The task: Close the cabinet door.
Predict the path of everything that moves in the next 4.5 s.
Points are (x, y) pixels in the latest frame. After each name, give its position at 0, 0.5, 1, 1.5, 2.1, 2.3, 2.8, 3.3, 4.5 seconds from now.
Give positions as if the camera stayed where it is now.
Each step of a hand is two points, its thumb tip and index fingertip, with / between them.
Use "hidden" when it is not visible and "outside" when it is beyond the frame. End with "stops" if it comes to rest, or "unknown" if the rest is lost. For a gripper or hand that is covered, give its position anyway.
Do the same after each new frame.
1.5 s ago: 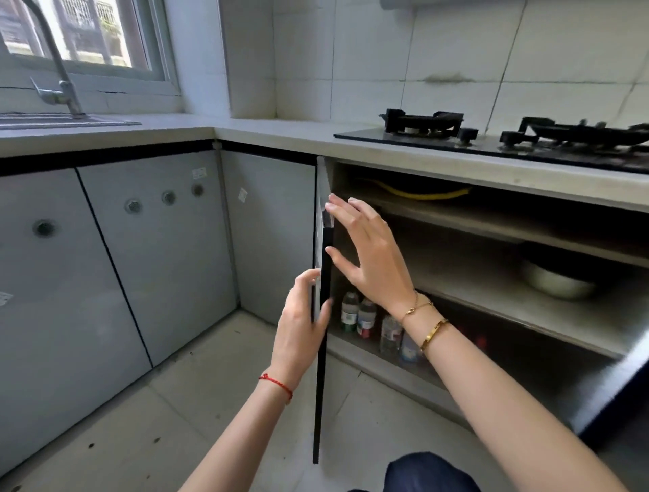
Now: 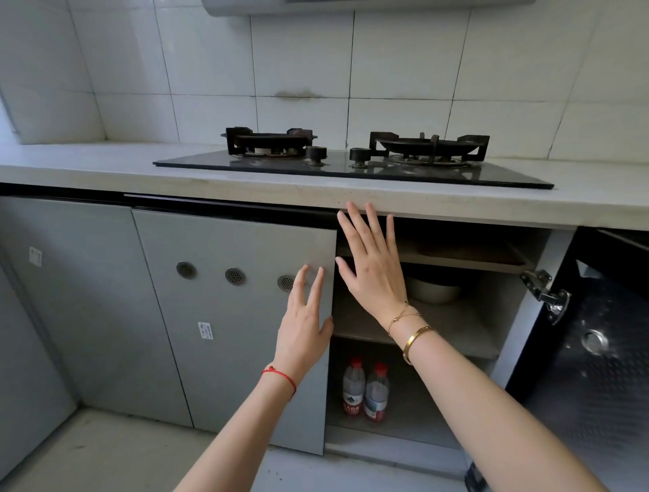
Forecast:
grey cabinet door with three round vents: (246, 325) (248, 359) stops
grey cabinet door with three round vents: (586, 370) (586, 370) (586, 370) outside outside (513, 485) (451, 401) (439, 364) (438, 356)
left hand: (327, 316)/(321, 266) (360, 351)/(356, 298) outside outside outside (516, 445)/(516, 359) (350, 368)/(342, 311) (333, 340)/(321, 293) (331, 325)/(322, 277)
right hand: (341, 255)/(345, 213) (401, 314)/(423, 266) outside outside outside outside/(545, 452) (381, 331)/(397, 277) (358, 285)/(371, 241) (361, 284)/(357, 248)

